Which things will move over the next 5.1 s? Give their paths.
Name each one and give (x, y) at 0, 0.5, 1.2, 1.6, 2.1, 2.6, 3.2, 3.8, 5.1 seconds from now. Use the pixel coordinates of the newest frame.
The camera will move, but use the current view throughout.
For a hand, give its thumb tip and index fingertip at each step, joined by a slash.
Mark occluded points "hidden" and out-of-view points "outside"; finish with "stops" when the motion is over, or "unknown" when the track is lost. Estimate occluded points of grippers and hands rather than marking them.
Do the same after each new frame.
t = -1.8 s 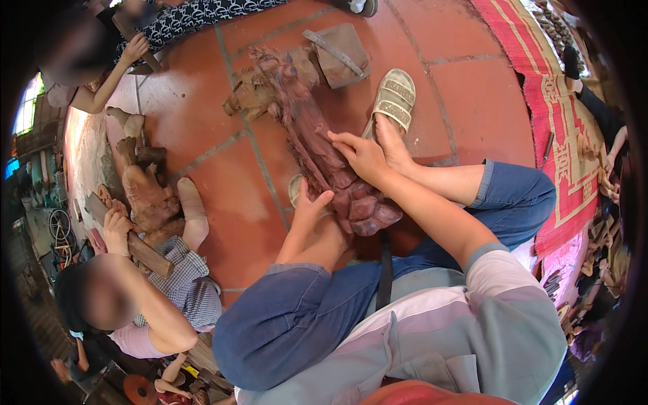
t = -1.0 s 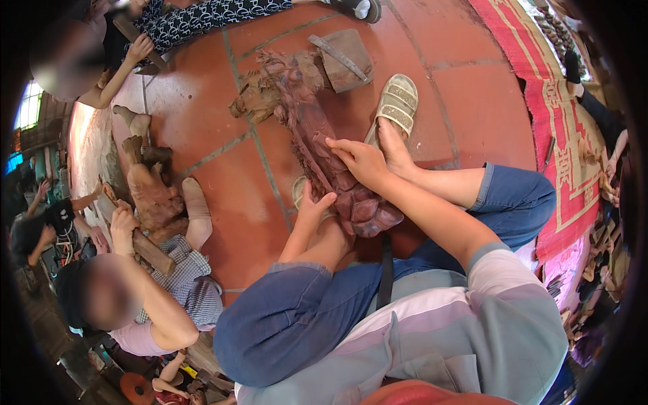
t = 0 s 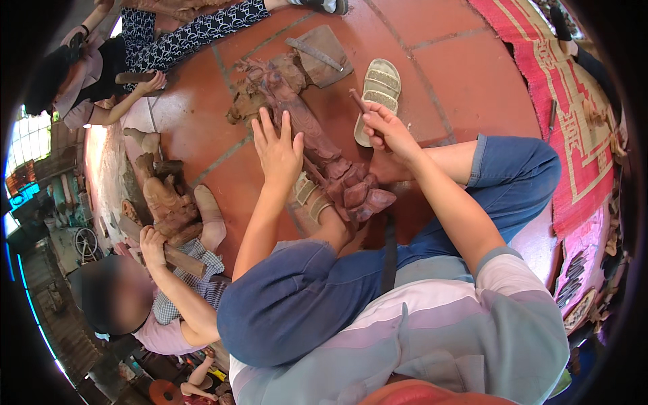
small brown sanding stick: (358, 101) (348, 115) (308, 128) (302, 99) (288, 94) (285, 89) (286, 86) (327, 104) (286, 98)
left hand: (298, 137)/(283, 112) (315, 171)/(316, 149) (329, 167)/(297, 154) stops
right hand: (365, 114)/(358, 105) (359, 123)/(352, 113) (320, 135)/(314, 128) (313, 114)/(308, 106) (295, 97)/(298, 95) (292, 91)/(296, 90) (291, 89)/(296, 88) (330, 109)/(332, 108) (297, 99)/(298, 98)

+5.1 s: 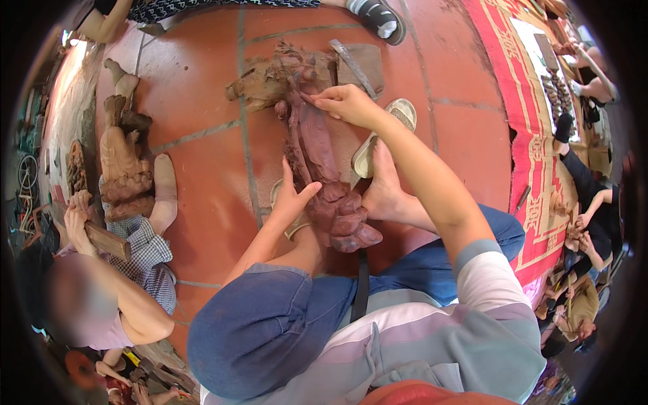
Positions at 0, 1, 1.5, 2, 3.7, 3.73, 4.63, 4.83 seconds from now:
small brown sanding stick: (308, 98) (321, 104) (312, 100) (315, 106) (336, 107) (334, 91) (310, 68) (284, 41)
right hand: (320, 105)/(318, 103) (327, 105)/(329, 107) (326, 115)/(325, 112) (325, 116)/(326, 115) (336, 97)/(339, 98) (336, 89)/(337, 88) (315, 60)/(317, 61) (298, 41)/(301, 42)

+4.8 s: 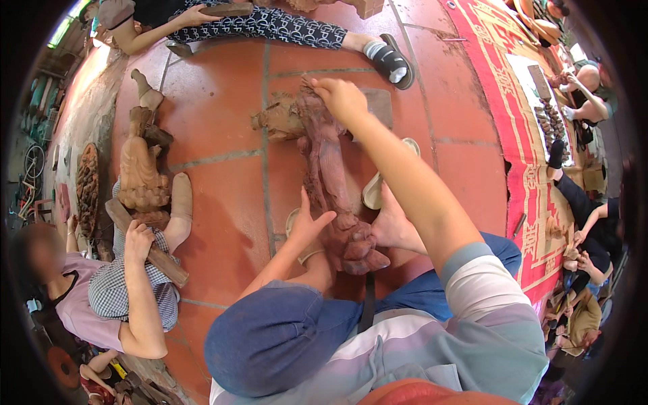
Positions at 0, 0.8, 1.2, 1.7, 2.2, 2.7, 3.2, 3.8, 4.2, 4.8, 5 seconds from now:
small brown sanding stick: (309, 83) (366, 166) (312, 145) (314, 141) (312, 121) (317, 145) (306, 120) (314, 146) (309, 142) (310, 125) (313, 131)
right hand: (321, 84)/(323, 85) (371, 178)/(366, 169) (326, 146)/(322, 141) (329, 145)/(325, 140) (324, 135)/(320, 129) (328, 148)/(323, 143) (321, 129)/(318, 126) (327, 150)/(325, 147) (322, 142)/(322, 141) (322, 137)/(322, 134) (326, 137)/(323, 132)

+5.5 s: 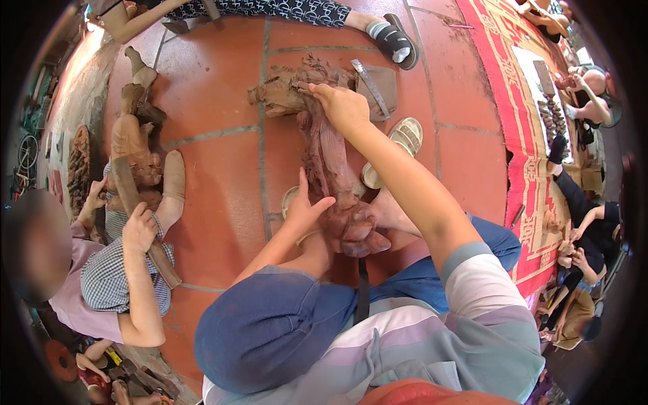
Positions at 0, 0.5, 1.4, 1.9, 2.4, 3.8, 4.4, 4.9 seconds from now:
small brown sanding stick: (305, 88) (310, 104) (331, 132) (389, 211) (391, 216) (371, 208) (379, 202) (379, 165)
right hand: (318, 98)/(315, 93) (323, 115)/(322, 113) (340, 139)/(338, 137) (397, 221)/(386, 209) (396, 218)/(386, 207) (376, 212)/(367, 204) (382, 209)/(375, 200) (383, 183)/(381, 167)

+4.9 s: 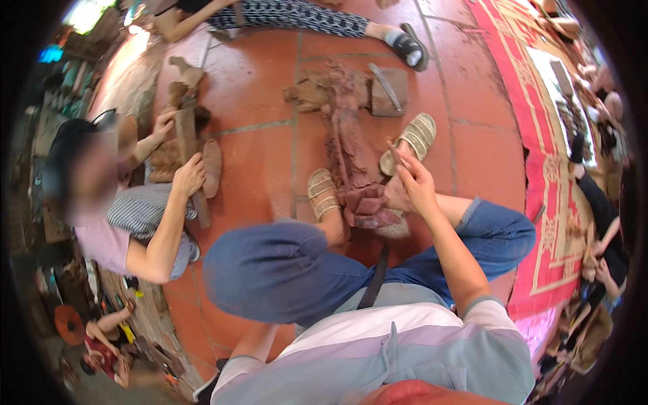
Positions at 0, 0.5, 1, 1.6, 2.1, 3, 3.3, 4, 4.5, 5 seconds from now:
reddish-brown carved wooden statue: (351, 152) (344, 148) (344, 144) (349, 145) (349, 145) (344, 143) (346, 142) (359, 137) (362, 141) (354, 129)
small brown sanding stick: (395, 153) (338, 125) (335, 113) (336, 94) (361, 127) (397, 180) (381, 148) (381, 164) (383, 171) (371, 148)
right hand: (398, 169)/(397, 155) (346, 135)/(346, 129) (346, 123)/(347, 120) (348, 110)/(348, 106) (369, 129)/(370, 129) (405, 189)/(400, 180) (386, 161)/(382, 151) (384, 176)/(384, 163) (386, 180)/(384, 168) (375, 159)/(372, 149)

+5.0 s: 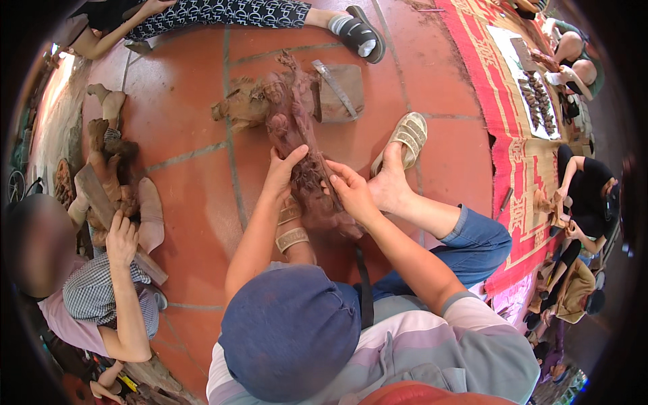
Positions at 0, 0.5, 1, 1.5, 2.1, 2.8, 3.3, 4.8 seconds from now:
small brown sanding stick: (324, 164) (293, 101) (294, 109) (332, 95) (295, 96) (297, 83) (299, 99) (302, 114)
left hand: (304, 147)/(291, 139) (318, 164)/(285, 144) (319, 164)/(283, 143) (320, 164)/(283, 142) (318, 167)/(282, 145) (319, 166)/(283, 145) stops
right hand: (331, 177)/(325, 164) (301, 113)/(301, 109) (303, 119)/(306, 118) (331, 107)/(327, 102) (313, 94)/(307, 90) (309, 94)/(309, 88) (306, 109)/(304, 105) (305, 118)/(309, 118)

